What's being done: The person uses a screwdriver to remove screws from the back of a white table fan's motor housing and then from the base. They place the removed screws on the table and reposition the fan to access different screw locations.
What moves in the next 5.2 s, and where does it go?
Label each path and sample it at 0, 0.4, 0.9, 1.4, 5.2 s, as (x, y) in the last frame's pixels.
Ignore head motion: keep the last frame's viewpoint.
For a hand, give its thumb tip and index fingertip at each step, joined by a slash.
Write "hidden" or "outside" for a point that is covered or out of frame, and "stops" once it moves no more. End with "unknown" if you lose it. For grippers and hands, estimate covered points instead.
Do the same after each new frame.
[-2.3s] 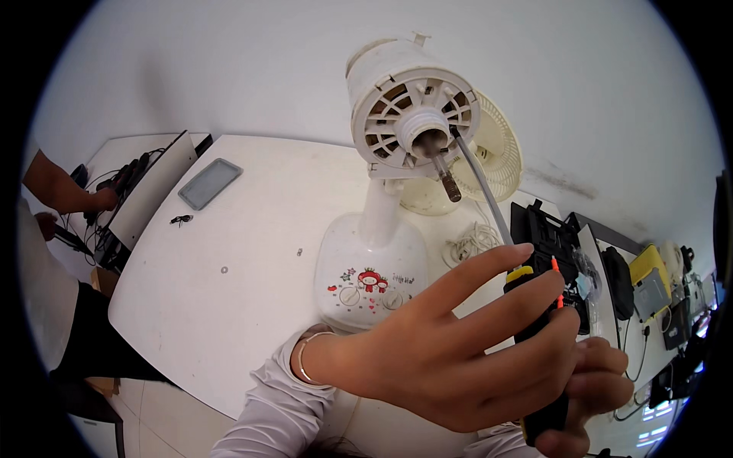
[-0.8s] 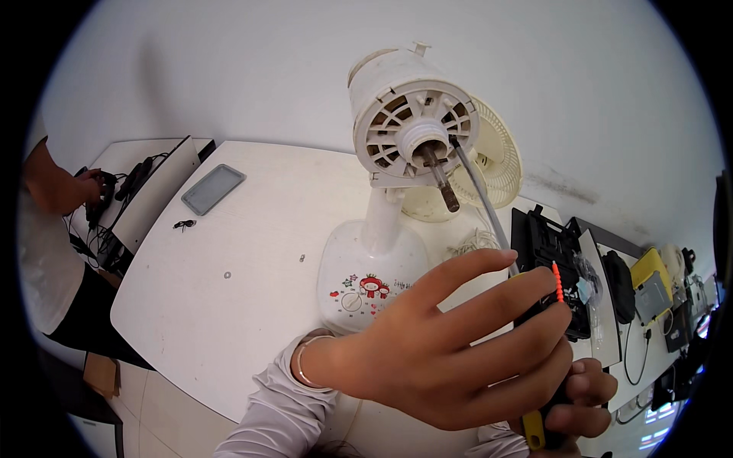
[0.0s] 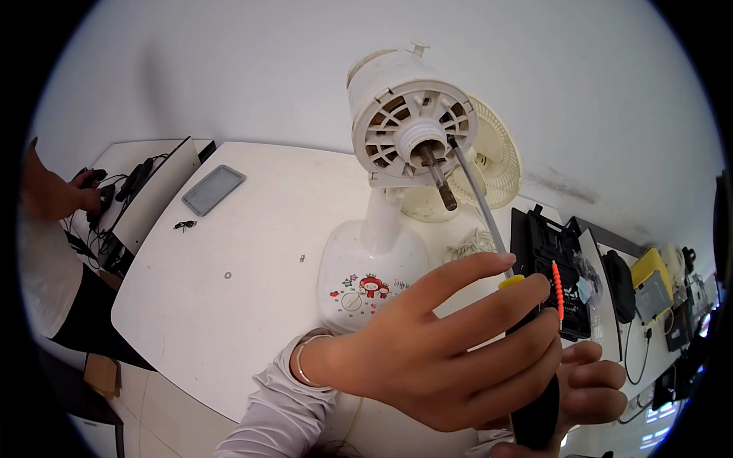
black and yellow screwdriver: (511, 282) (522, 277) (519, 276) (511, 275) (588, 353)
left hand: (536, 350)/(553, 346) (535, 341)/(556, 340) (540, 343)/(552, 342) (538, 335)/(557, 334) (310, 260)/(302, 256)
right hand: (487, 415)/outside (486, 409)/outside (498, 433)/(535, 442) outside/(525, 448) unknown

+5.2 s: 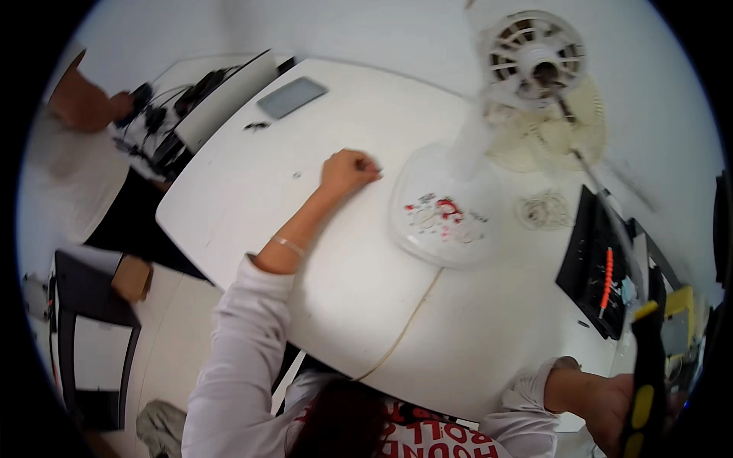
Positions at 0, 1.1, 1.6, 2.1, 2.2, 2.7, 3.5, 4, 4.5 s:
black and yellow screwdriver: (645, 311) (602, 205) (587, 204) (577, 209) (585, 206) (578, 204) (569, 208) (587, 205) (593, 208)
left hand: (377, 178)/(370, 173) (377, 179)/(369, 170) (455, 133)/(433, 99) (523, 96)/(507, 90) (522, 95)/(505, 92) (517, 96)/(488, 114) (519, 94)/(501, 104) stops

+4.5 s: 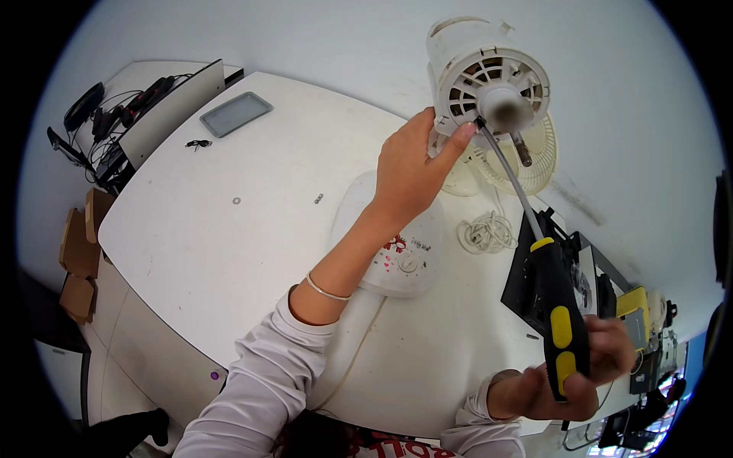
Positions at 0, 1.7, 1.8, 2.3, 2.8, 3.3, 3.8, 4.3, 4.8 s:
left hand: (471, 128)/(444, 138) (469, 129)/(452, 125) (468, 129)/(450, 124) (480, 144)/(422, 88) (475, 133)/(426, 90) stops
right hand: (524, 370)/(571, 369) (539, 334)/(603, 367) (540, 335)/(601, 365) (547, 347)/(602, 374) (527, 387)/(545, 417) (522, 367)/(540, 405) (499, 374)/(524, 399) (517, 355)/(543, 390) (506, 358)/(536, 386)

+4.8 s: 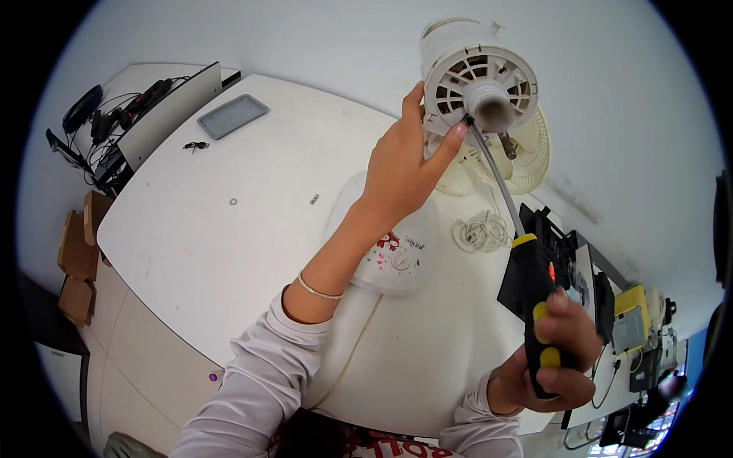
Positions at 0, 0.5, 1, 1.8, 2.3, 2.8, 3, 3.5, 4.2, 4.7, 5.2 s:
black and yellow screwdriver: (525, 244) (524, 244) (523, 245) (506, 253) (508, 255) (508, 256) (510, 258) (512, 279) (486, 309) (510, 295) (546, 309)
small metal screw: hidden hidden hidden hidden hidden hidden hidden (464, 125) (416, 128) hidden hidden
left hand: (465, 130)/(421, 90) (464, 131)/(420, 92) (466, 132)/(423, 92) (465, 130)/(435, 112) (465, 129)/(433, 110) (466, 131)/(421, 91) (465, 130)/(424, 97) (416, 94)/(383, 62) (395, 125)/(393, 122) (301, 202)/(300, 200) (303, 199)/(301, 194)
right hand: (497, 353)/(528, 381) (489, 353)/(537, 380) (499, 358)/(543, 382) (472, 359)/(484, 395) (477, 360)/(480, 401) (480, 360)/(481, 402) (480, 365)/(479, 408) (471, 382)/(486, 422) (457, 409)/(470, 448) (485, 398)/(510, 430) (524, 417)/(539, 453)

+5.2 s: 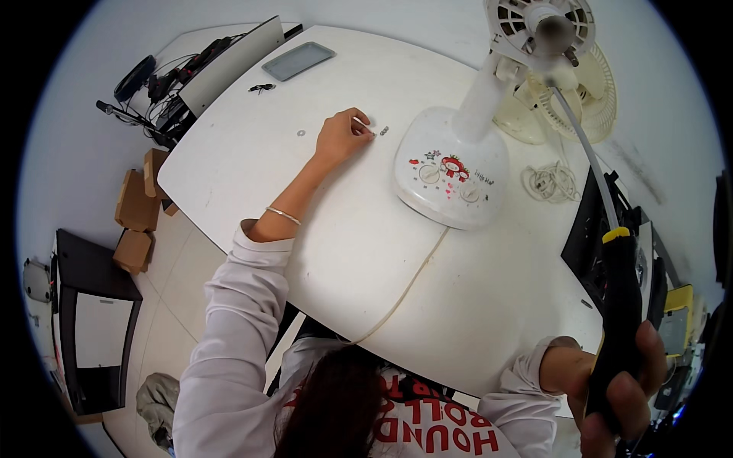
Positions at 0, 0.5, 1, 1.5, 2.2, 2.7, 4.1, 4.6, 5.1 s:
black and yellow screwdriver: (616, 239) (616, 236) (614, 235) (611, 234) (636, 250) (627, 263) (614, 258) (617, 257) (594, 236)
left hand: (370, 134)/(368, 130) (374, 140)/(371, 136) (372, 138)/(369, 135) (373, 138)/(368, 137) (388, 157)/(393, 133) (395, 151)/(391, 125) (379, 146)/(373, 118) (375, 143)/(372, 116) (327, 121)/(324, 101)
right hand: (579, 374)/(587, 422) (584, 373)/(593, 421) (584, 379)/(605, 412) (584, 359)/(609, 406) (586, 397)/(615, 438) (582, 405)/(610, 449) (589, 390)/(622, 426) (603, 381)/(629, 416) (597, 348)/(627, 385)

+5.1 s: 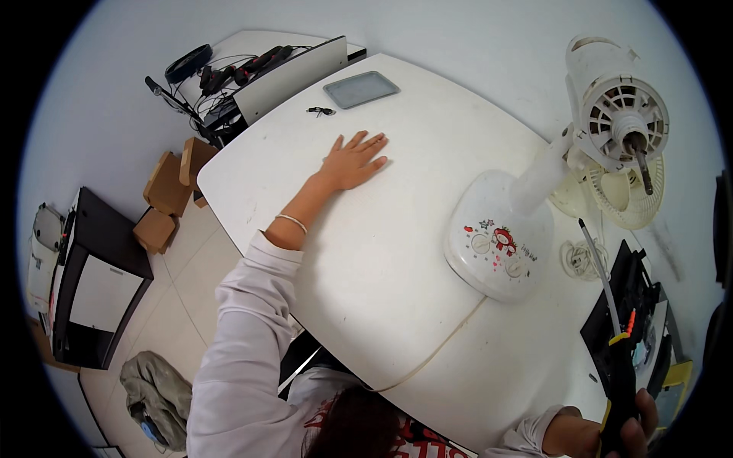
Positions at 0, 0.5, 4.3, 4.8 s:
white table fan without blades: (542, 175) (542, 175) (523, 222) (520, 214)
left hand: (381, 161)/(381, 138) (359, 156)/(359, 131) (546, 204)/(546, 225) (534, 213)/(539, 232)

